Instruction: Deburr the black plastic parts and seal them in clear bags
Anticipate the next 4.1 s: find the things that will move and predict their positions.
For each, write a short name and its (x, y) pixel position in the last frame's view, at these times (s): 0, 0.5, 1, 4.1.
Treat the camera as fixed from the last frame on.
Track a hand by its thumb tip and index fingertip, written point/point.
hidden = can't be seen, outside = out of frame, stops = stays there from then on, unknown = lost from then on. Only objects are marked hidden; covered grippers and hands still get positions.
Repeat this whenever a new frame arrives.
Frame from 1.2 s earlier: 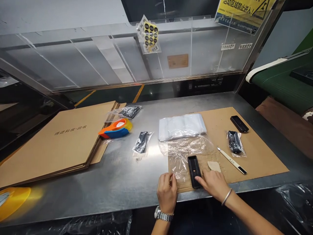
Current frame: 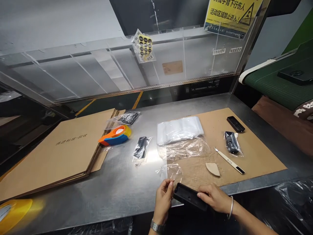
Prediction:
black plastic shell: (191, 197) (183, 188) (181, 183) hidden
black plastic shell: (296, 76) (296, 76) (296, 76) (196, 174)
clear plastic bag: (170, 174) (176, 180) (177, 183) hidden
left hand: (174, 182)/(175, 183) (175, 186)/(177, 187) (185, 198)/(188, 198) unknown
right hand: (199, 192)/(204, 202) (192, 188)/(192, 191) (191, 185)/(187, 175) (207, 184)/(203, 168)

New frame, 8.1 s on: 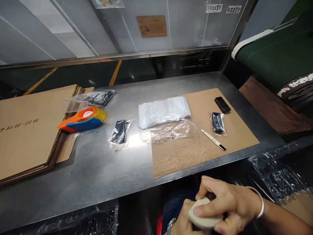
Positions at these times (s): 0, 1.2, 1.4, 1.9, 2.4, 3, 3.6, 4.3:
black plastic shell: hidden (184, 196) (180, 194) (185, 191) (186, 188) (191, 188) (172, 177) (158, 174)
beige fan-shaped pad: (204, 214) (200, 155) (198, 148) stops
slim utility knife: (214, 140) (214, 140) (214, 140) (214, 140) (214, 140) (214, 140) (212, 138) (184, 201)
right hand: (221, 231)/(198, 213) (204, 159)/(196, 150) (200, 152)/(195, 144) (189, 205)/(182, 183) (193, 193)/(187, 184) (195, 179)/(194, 174) (212, 140)/(212, 142) (181, 200)/(189, 213)

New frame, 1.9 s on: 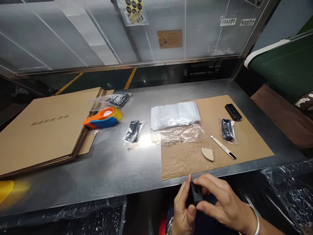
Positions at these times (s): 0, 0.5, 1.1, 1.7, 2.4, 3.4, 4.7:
black plastic shell: (195, 195) (196, 192) (200, 193) (182, 180) (169, 176) (164, 178) (156, 180)
slim utility knife: (224, 148) (224, 148) (224, 148) (221, 145) (193, 205) (192, 206) (191, 196)
left hand: (193, 208)/(188, 178) (200, 201)/(188, 176) (199, 200)/(196, 177) (174, 167)/(186, 170) (155, 170)/(174, 165) (150, 179)/(169, 168) (140, 188)/(154, 170)
right hand: (200, 209)/(193, 187) (203, 198)/(196, 189) (205, 184)/(203, 179) (221, 146)/(221, 149) (190, 203)/(199, 218) (187, 207)/(197, 219) (197, 199)/(184, 186)

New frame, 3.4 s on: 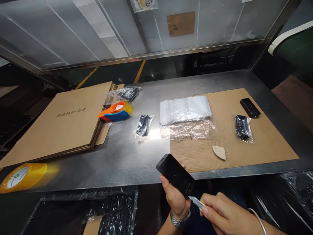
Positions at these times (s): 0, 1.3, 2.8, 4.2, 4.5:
black plastic shell: (176, 176) (167, 176) (177, 177) (201, 185) (206, 196)
slim utility knife: (205, 209) (205, 198) (212, 191) (207, 199) (211, 192)
left hand: (161, 176)/(180, 166) (151, 182)/(165, 166) (164, 169)/(180, 165) (195, 170)/(205, 179) (199, 176)/(210, 188)
right hand: (199, 208)/(210, 222) (211, 202)/(196, 185) (211, 195)/(205, 186) (199, 209)/(208, 205) (202, 195)/(209, 196)

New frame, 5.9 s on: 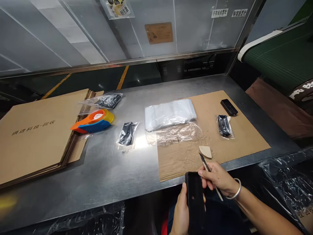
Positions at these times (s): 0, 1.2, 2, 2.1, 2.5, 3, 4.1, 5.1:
black plastic shell: hidden (186, 191) (185, 177) (184, 173) (185, 170) (191, 174) (187, 186) (190, 192)
slim utility knife: (211, 176) (201, 181) (217, 140) (217, 140) (221, 143) (218, 145) (202, 189) (201, 177)
right hand: (197, 170)/(198, 175) (193, 194)/(191, 174) (217, 141)/(215, 136) (216, 141)/(215, 136) (205, 148)/(202, 143) (215, 143)/(211, 140) (204, 197)/(195, 181) (199, 179)/(202, 189)

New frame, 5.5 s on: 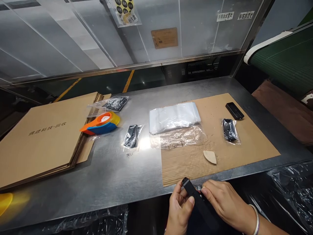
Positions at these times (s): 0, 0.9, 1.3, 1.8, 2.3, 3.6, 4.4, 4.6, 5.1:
black plastic shell: (197, 199) (197, 198) (194, 196) (189, 163) (196, 165) (192, 163) stops
clear plastic bag: hidden hidden hidden hidden hidden (184, 136) (183, 137) (178, 145) (179, 161)
slim utility knife: (202, 191) (201, 190) (201, 184) (230, 154) (225, 151) stops
left hand: (193, 197)/(189, 179) (193, 195)/(191, 180) (193, 198)/(189, 179) (187, 173)/(189, 157) (191, 163)/(195, 154) (178, 128)/(181, 131) (181, 138)/(184, 140) (174, 140)/(179, 141) (171, 154)/(174, 154)
right hand: (202, 190)/(206, 200) (203, 187)/(207, 199) (202, 182)/(205, 193) (221, 150)/(220, 149) (189, 135)/(183, 132) unknown

